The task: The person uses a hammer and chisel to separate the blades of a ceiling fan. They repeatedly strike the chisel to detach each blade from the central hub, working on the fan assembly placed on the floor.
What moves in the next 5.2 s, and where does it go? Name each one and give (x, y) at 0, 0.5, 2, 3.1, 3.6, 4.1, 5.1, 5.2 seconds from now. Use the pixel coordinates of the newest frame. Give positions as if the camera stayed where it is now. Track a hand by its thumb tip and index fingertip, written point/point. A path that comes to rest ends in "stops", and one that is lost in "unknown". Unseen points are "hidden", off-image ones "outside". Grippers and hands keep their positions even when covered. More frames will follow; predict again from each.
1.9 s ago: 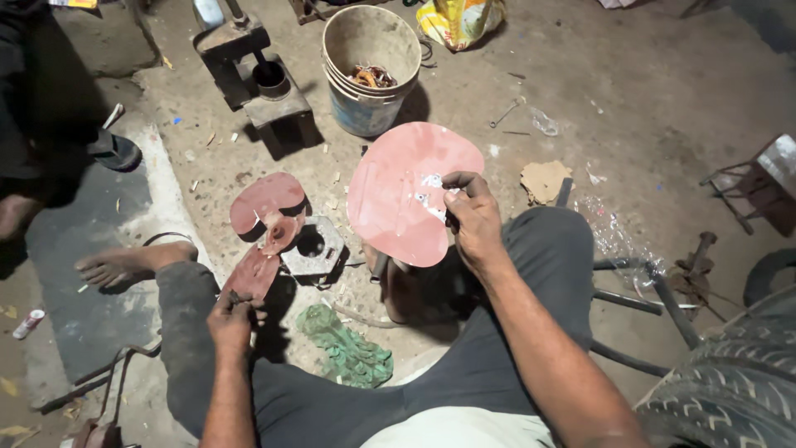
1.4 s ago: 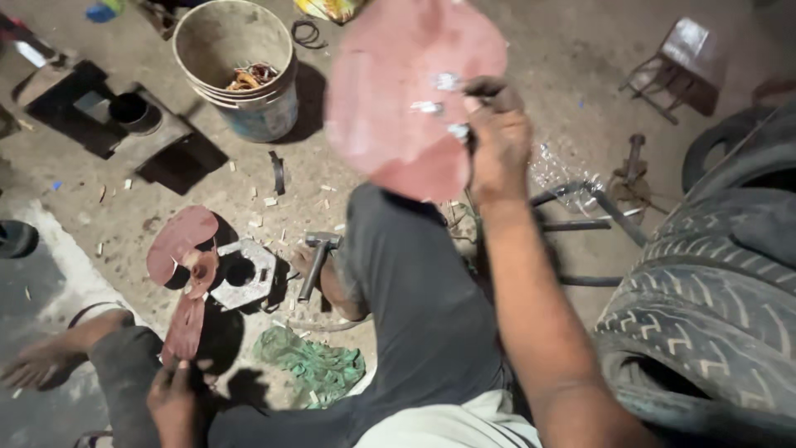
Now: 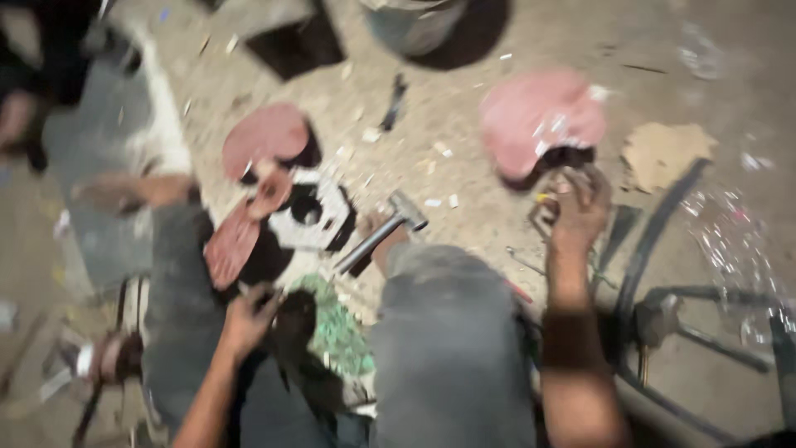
detached red fan blade: (542, 121) (450, 87) stops
steel hammer: (388, 228) (342, 221) (270, 184) (204, 169) (233, 184) (269, 176) (245, 174) (261, 175)
left hand: (280, 299)/(276, 295) (296, 238)/(294, 231) (300, 225)/(295, 229) (304, 236)/(301, 232) stops
right hand: (542, 201)/(560, 186) (388, 236)/(393, 226) (354, 220)/(353, 207) (304, 205)/(304, 206) (314, 222)/(317, 226) (336, 209)/(334, 203) (316, 213)/(323, 210) (327, 212)/(336, 216)

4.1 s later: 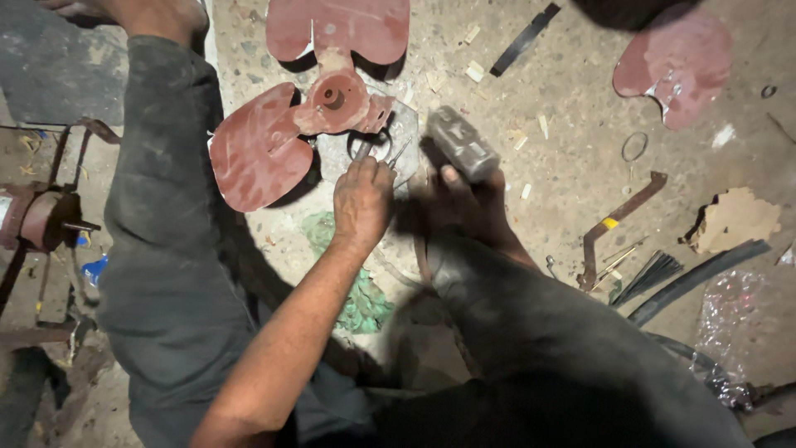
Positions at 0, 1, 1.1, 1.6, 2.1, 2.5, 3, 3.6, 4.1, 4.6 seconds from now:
steel hammer: (463, 154) (436, 155) (435, 146) (423, 169) (433, 153) (472, 157) (477, 163) (469, 146) (456, 143) (462, 147)
thin metal chisel: (394, 157) (394, 157) (394, 156) (396, 158) (399, 158) (407, 151) (423, 162) (408, 153) (406, 152) (402, 155)
left hand: (387, 179)/(386, 171) (388, 180)/(383, 169) (387, 180)/(383, 169) (392, 179)/(387, 171) (399, 175)/(389, 177) (402, 175)/(398, 171) (417, 178)/(424, 178) (405, 176)/(397, 176) (403, 173)/(391, 169) (398, 171)/(387, 171)
right hand: (445, 168)/(442, 156) (429, 171)/(431, 165) (433, 168)/(435, 172) (415, 185)/(428, 180) (433, 181)/(437, 173) (456, 172)/(452, 191) (460, 166)/(454, 187) (462, 166)/(459, 172) (441, 172)/(448, 158) (445, 172)/(451, 161)

